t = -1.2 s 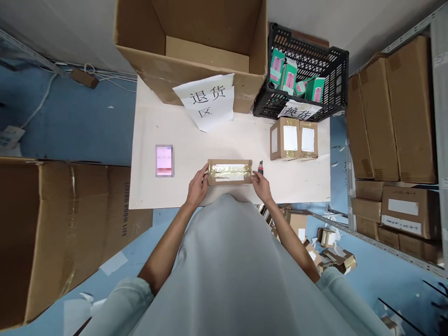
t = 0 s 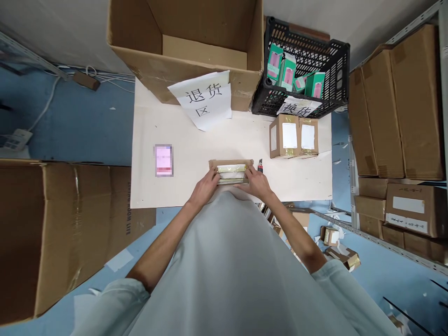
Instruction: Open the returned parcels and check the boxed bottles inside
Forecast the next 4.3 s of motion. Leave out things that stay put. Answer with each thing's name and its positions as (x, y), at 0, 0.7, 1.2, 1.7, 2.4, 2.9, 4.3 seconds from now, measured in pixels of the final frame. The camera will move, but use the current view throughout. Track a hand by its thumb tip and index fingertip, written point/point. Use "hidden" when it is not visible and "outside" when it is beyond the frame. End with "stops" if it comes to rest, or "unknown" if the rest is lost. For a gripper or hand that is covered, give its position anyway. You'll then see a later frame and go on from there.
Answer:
red and black utility knife: (260, 167) (260, 167) (260, 167) (256, 175) (235, 159) (207, 172) (258, 166)
left hand: (215, 183)/(220, 180) (213, 183)/(216, 183) (212, 183)/(220, 173) (212, 180)/(213, 166) (214, 182)/(219, 177) (213, 190)/(222, 182) (212, 193)/(217, 195)
right hand: (239, 182)/(244, 177) (223, 165)/(214, 159) (220, 168)/(215, 159) (257, 177)/(263, 175) (249, 160)/(251, 163) (225, 173)/(219, 169) (258, 166)/(259, 158)

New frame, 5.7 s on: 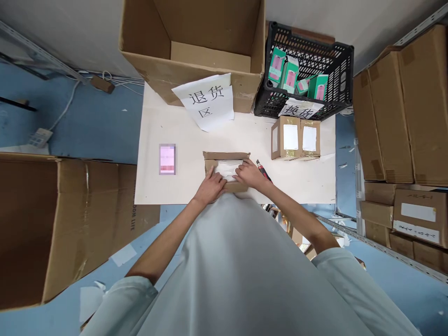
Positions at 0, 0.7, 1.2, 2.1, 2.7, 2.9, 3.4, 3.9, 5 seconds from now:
white plastic padding: (228, 170) (228, 170) (228, 170) (229, 170) (229, 172) (232, 170) (236, 130) (232, 148) (229, 137)
left hand: (227, 188)/(227, 186) (214, 173)/(209, 162) (202, 166)/(201, 163) (224, 172)/(229, 167) (225, 178)/(228, 178) (226, 176)/(229, 175) (230, 128)/(234, 127) (228, 142)/(233, 142) (225, 172)/(231, 164)
right hand: (233, 175)/(237, 174) (244, 179)/(242, 169) (244, 182)/(245, 161) (237, 171)/(233, 168) (235, 178)/(233, 178) (236, 176)/(235, 176) (241, 129)/(239, 130) (239, 143)/(236, 142) (243, 177)/(241, 172)

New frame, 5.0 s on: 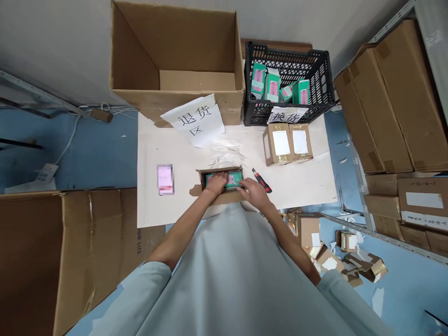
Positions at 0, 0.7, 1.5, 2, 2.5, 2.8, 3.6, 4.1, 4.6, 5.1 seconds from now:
green bottle box: (225, 179) (223, 181) (229, 172) (236, 183) (261, 181) (281, 177) (298, 178) (293, 182) (282, 175) (288, 185)
left hand: (222, 185)/(228, 176) (216, 189)/(222, 175) (233, 177)/(222, 167) (225, 171)/(231, 164) (261, 171)/(257, 153) (282, 161)/(274, 145) (313, 172)/(314, 148) (294, 171)/(280, 146) (285, 168)/(273, 149) (282, 162)/(285, 153)
right hand: (239, 188)/(237, 184) (248, 186)/(243, 183) (224, 192)/(247, 173) (239, 205)/(232, 195) (269, 202)/(259, 190) (278, 198)/(272, 179) (291, 194)/(282, 181) (298, 191)/(277, 192) (281, 196)/(287, 169) (288, 202)/(282, 184)

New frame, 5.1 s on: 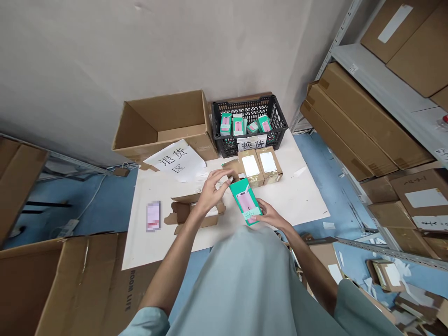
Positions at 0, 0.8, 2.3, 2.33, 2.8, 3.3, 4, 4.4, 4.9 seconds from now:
green bottle box: (246, 201) (235, 204) (259, 209) (259, 209) (257, 220) (254, 222) (254, 222) (254, 222) hidden
white bottle: hidden hidden (220, 173) (221, 173) (236, 178) (241, 183) (233, 190) (237, 188) (242, 190)
left hand: (230, 180)/(234, 172) (218, 184)/(226, 183) (203, 159)/(205, 157) (204, 159)/(206, 157) (223, 161)/(222, 157) (222, 162)/(226, 159) (221, 169)/(221, 162) (225, 171)/(222, 165) (222, 173)/(224, 166)
right hand: (250, 219)/(248, 203) (247, 216)/(241, 203) (266, 220)/(267, 206) (267, 220)/(268, 205) (254, 201)/(262, 180) (246, 203)/(250, 187) (249, 203)/(244, 196) (241, 208)/(247, 190) (258, 201)/(246, 202)

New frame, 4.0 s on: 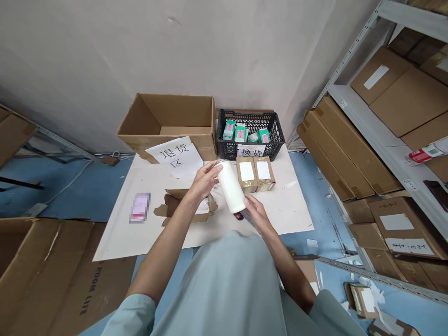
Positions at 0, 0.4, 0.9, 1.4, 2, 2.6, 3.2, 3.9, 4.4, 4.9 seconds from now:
green bottle box: (249, 216) (249, 216) hidden hidden hidden hidden (247, 207) (249, 209) (242, 211) (238, 206)
white bottle: (230, 187) (233, 186) (238, 188) (235, 189) (236, 192) (239, 192) (222, 191) (224, 191) stops
left hand: (223, 166)/(223, 161) (226, 169)/(223, 164) (223, 169)/(224, 165) (225, 171)/(222, 164) (223, 171)/(223, 166) (227, 178)/(227, 170) (221, 185)/(214, 178) (224, 186)/(219, 176) (220, 182)/(216, 172) (225, 190)/(220, 179)
right hand: (243, 200)/(239, 195) (234, 206)/(242, 190) (251, 200)/(239, 201) (244, 205)/(245, 192) (247, 204)/(244, 197) (254, 196)/(239, 202) (252, 219)/(257, 212) (252, 224)/(254, 209) (246, 224)/(248, 206) (242, 220)/(245, 202)

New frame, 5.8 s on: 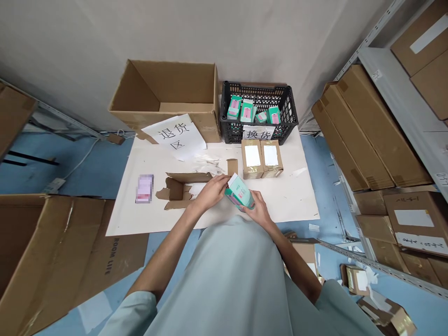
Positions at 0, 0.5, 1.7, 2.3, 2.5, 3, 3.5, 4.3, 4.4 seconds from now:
left hand: (226, 184)/(235, 179) (220, 185)/(226, 186) (224, 171)/(223, 169) (232, 173)/(221, 164) (225, 160)/(228, 167) (234, 184)/(235, 183) (237, 179)/(237, 182) (236, 169)/(234, 169) (237, 167)/(233, 167)
right hand: (241, 206)/(244, 190) (243, 207)/(245, 192) (242, 204)/(245, 188) (246, 208)/(247, 191) (246, 210)/(247, 194) (247, 209)/(248, 192) (247, 207)/(248, 191) (251, 194)/(242, 193) (253, 194)/(247, 188)

